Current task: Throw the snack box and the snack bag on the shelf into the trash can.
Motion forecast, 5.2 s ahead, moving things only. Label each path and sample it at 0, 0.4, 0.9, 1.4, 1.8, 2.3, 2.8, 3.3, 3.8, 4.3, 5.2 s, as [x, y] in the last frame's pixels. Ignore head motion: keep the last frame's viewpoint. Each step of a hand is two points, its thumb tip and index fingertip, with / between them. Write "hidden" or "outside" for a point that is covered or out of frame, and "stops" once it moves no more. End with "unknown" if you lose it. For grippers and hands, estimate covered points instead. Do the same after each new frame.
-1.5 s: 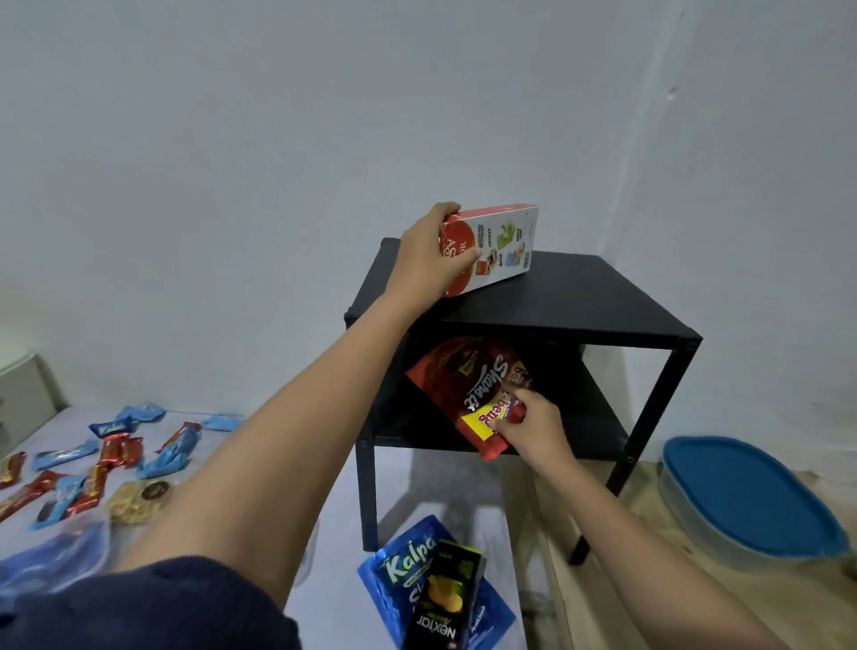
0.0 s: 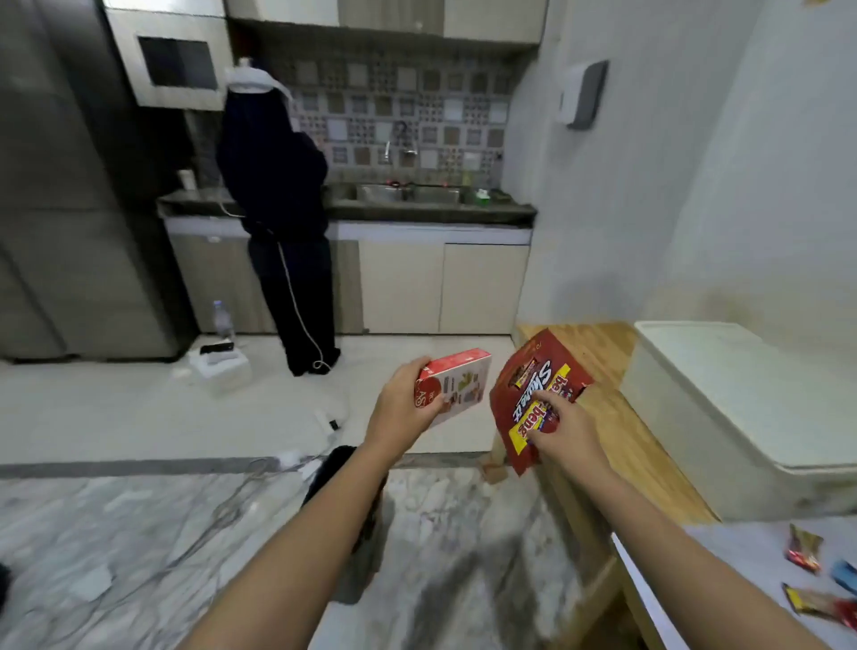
white and red snack box: [454, 383] [324, 427] [323, 484] hidden hidden hidden hidden hidden hidden hidden hidden
red Share It snack bag: [536, 397] [394, 430] [375, 525] [344, 531] stops
left hand: [447, 397]/[434, 360] [320, 434]/[305, 413] [323, 487]/[309, 476] [331, 428]/[316, 423] [408, 374]/[400, 363] [811, 569]/[811, 534] unknown
right hand: [531, 440]/[534, 401] [391, 427]/[384, 408] [356, 491]/[354, 480] [357, 427]/[368, 420] [451, 379]/[465, 371] outside unknown

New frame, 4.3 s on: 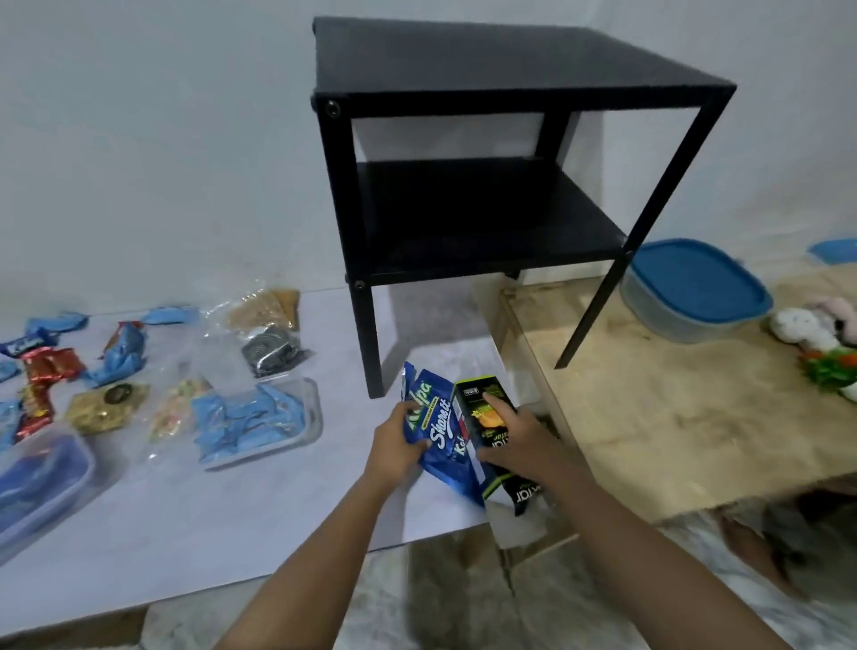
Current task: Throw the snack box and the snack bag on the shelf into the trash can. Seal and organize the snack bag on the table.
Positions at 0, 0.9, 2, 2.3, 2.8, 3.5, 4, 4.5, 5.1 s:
blue Kalpa snack bag: [439, 432] outside outside outside hidden hidden hidden hidden hidden
black Nextar snack box: [493, 437] outside outside outside hidden hidden hidden hidden hidden
clear zip bag of yellow snacks: [106, 406] [106, 406] [106, 406] [106, 406] [106, 406] [106, 406] [106, 406] [124, 416] [97, 391]
left hand: [428, 445]/[420, 413] outside outside outside outside outside outside [131, 379]/[148, 352] [100, 333]/[110, 335]
right hand: [475, 450]/[485, 390] outside outside outside outside outside outside/[12, 375] [136, 397]/[174, 375] [128, 357]/[126, 352]

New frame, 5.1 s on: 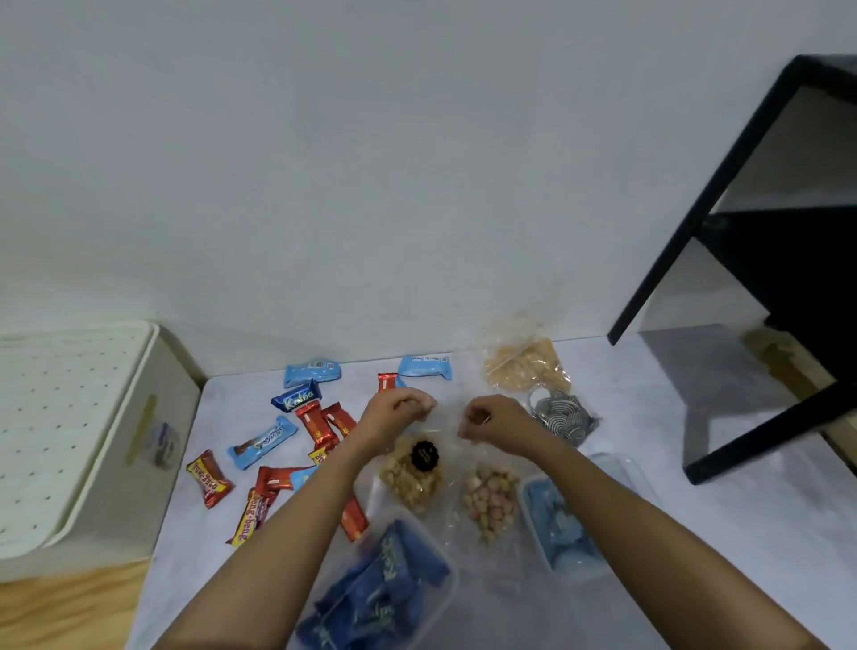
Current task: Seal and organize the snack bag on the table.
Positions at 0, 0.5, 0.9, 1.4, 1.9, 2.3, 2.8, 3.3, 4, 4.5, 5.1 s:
clear zip bag of yellow snacks: [415, 465] [435, 424] [436, 424] [433, 422] [436, 424] [436, 426] [437, 428] [436, 428] [432, 432] stops
left hand: [429, 404]/[435, 405] [408, 397]/[410, 387] [413, 393]/[420, 389] [416, 386]/[404, 402] [422, 401]/[431, 402] [417, 409]/[427, 413] [422, 391]/[417, 381] [406, 386]/[413, 393] [410, 394]/[416, 399] [409, 399]/[415, 402] [413, 401]/[418, 401]
right hand: [460, 433]/[466, 430] [470, 403]/[470, 395] [472, 403]/[471, 399] [458, 397]/[457, 403] [441, 402]/[445, 409] [451, 391]/[453, 403] [462, 410]/[460, 400] [461, 399]/[463, 397] [436, 400]/[441, 399] stops

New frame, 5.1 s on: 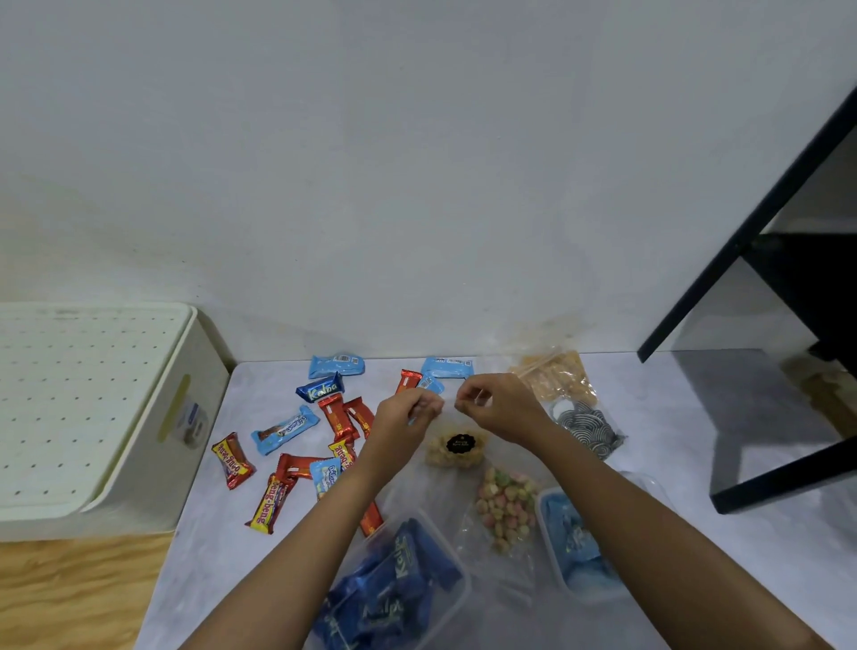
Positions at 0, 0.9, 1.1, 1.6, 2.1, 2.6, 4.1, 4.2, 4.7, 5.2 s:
clear zip bag of yellow snacks: [458, 441] [452, 447] [453, 445] [463, 441] [464, 442] [464, 442] [433, 396] [421, 399] [428, 406] [480, 366]
clear bag of orange crackers: [554, 377] [554, 377] [554, 377] [554, 377] [554, 377] [554, 377] [554, 377] [554, 377] [554, 377] [593, 369]
clear bag of dark striped snacks: [588, 432] [588, 432] [588, 432] [588, 432] [588, 432] [588, 432] [588, 432] [588, 432] [588, 432] [605, 455]
light blue wrapped snack bar: [447, 367] [447, 367] [447, 367] [447, 367] [447, 367] [447, 367] [441, 365] [441, 371] [415, 379] [415, 379]
left hand: [436, 404]/[442, 403] [430, 407]/[438, 412] [428, 404]/[434, 413] [434, 398]/[427, 404] [453, 408]/[459, 418] [452, 410]/[459, 418] [398, 369]/[405, 362] [387, 373]/[396, 364] [398, 370]/[404, 363] [451, 335]/[453, 328]
right hand: [455, 402]/[459, 407] [444, 411]/[445, 413] [468, 416]/[464, 409] [499, 415]/[488, 415] [467, 416]/[473, 420] [480, 419]/[474, 422] [457, 373]/[447, 356] [447, 380]/[439, 361] [465, 374]/[454, 364] [557, 404]/[543, 390]

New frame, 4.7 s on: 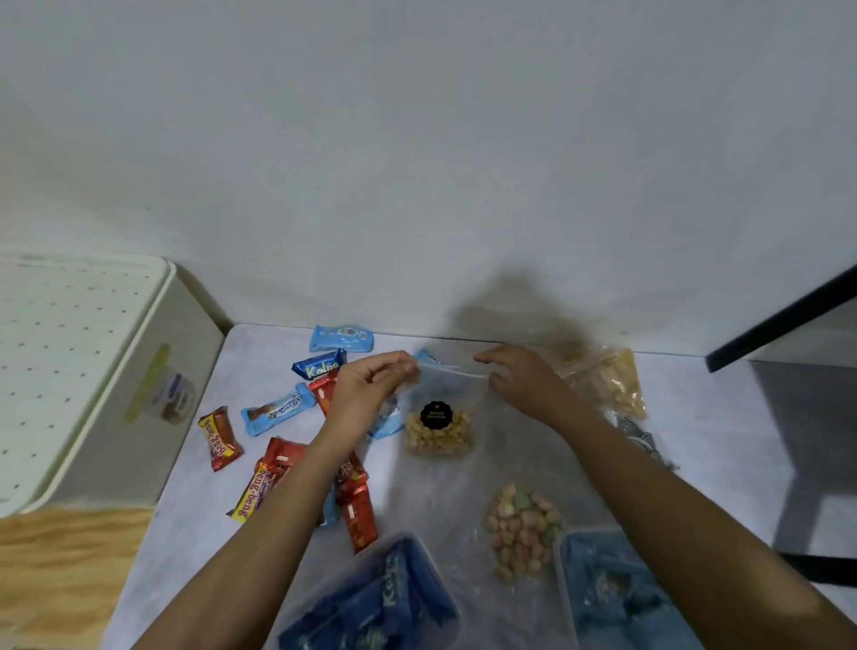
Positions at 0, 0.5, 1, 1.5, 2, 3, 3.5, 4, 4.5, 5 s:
clear zip bag of yellow snacks: [438, 414] [507, 366] [509, 342] stops
clear zip bag of pastel snacks: [522, 532] [522, 532] [522, 532] [522, 532] [515, 525] [546, 497] [531, 501] [516, 503] [512, 506] [504, 501]
clear bag of orange crackers: [603, 382] [647, 381] [662, 388] stops
clear bag of dark striped snacks: [637, 440] [648, 491] [688, 512] stops
left hand: [405, 369]/[414, 360] [476, 326]/[480, 317] [491, 299]/[491, 290] [485, 292]/[474, 285] [499, 538]/[479, 505] [484, 429]/[479, 418] [508, 448]/[517, 447] [508, 447]/[511, 466] [499, 457]/[506, 470] [493, 438]/[491, 432]
right hand: [489, 373]/[477, 357] [596, 419]/[580, 398] [560, 348]/[560, 327] [536, 317]/[536, 307] [520, 530]/[494, 477] [558, 449]/[547, 442] [554, 454]/[542, 460] [525, 465]/[525, 465] [527, 445]/[531, 461] [555, 460]/[559, 462]

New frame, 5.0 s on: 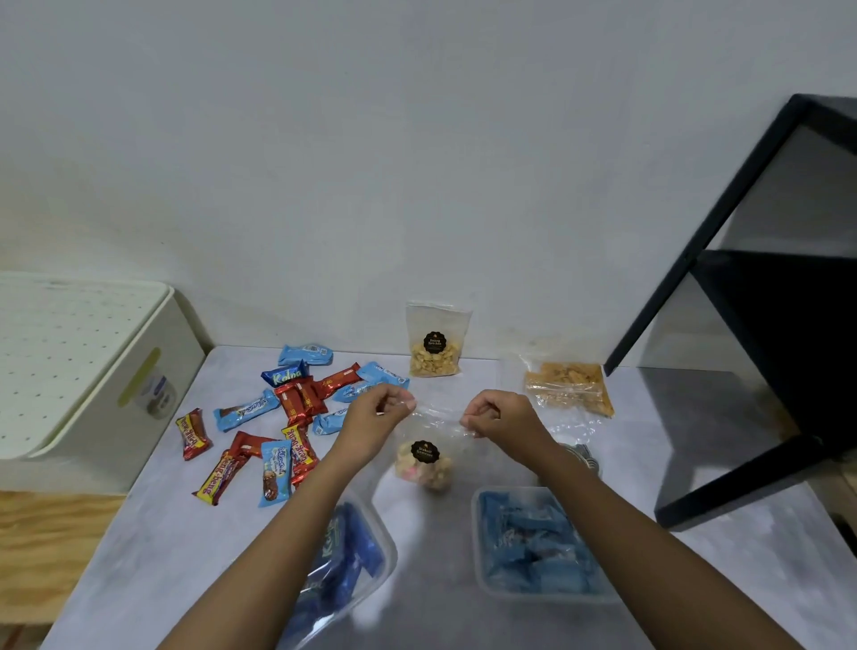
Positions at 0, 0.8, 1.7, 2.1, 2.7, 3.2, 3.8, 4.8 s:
left hand: [415, 403]/[413, 399] [402, 397]/[405, 409] [401, 409]/[403, 416] [405, 411]/[410, 415] [400, 399]/[405, 406] [403, 394]/[408, 400] [417, 404]/[416, 420] [410, 408]/[418, 411]
right hand: [464, 421]/[466, 421] [437, 412]/[443, 413] [425, 401]/[420, 409] [425, 403]/[423, 407] [437, 407]/[436, 407] [458, 410]/[459, 411] [451, 417]/[449, 418] [449, 418]/[449, 422]

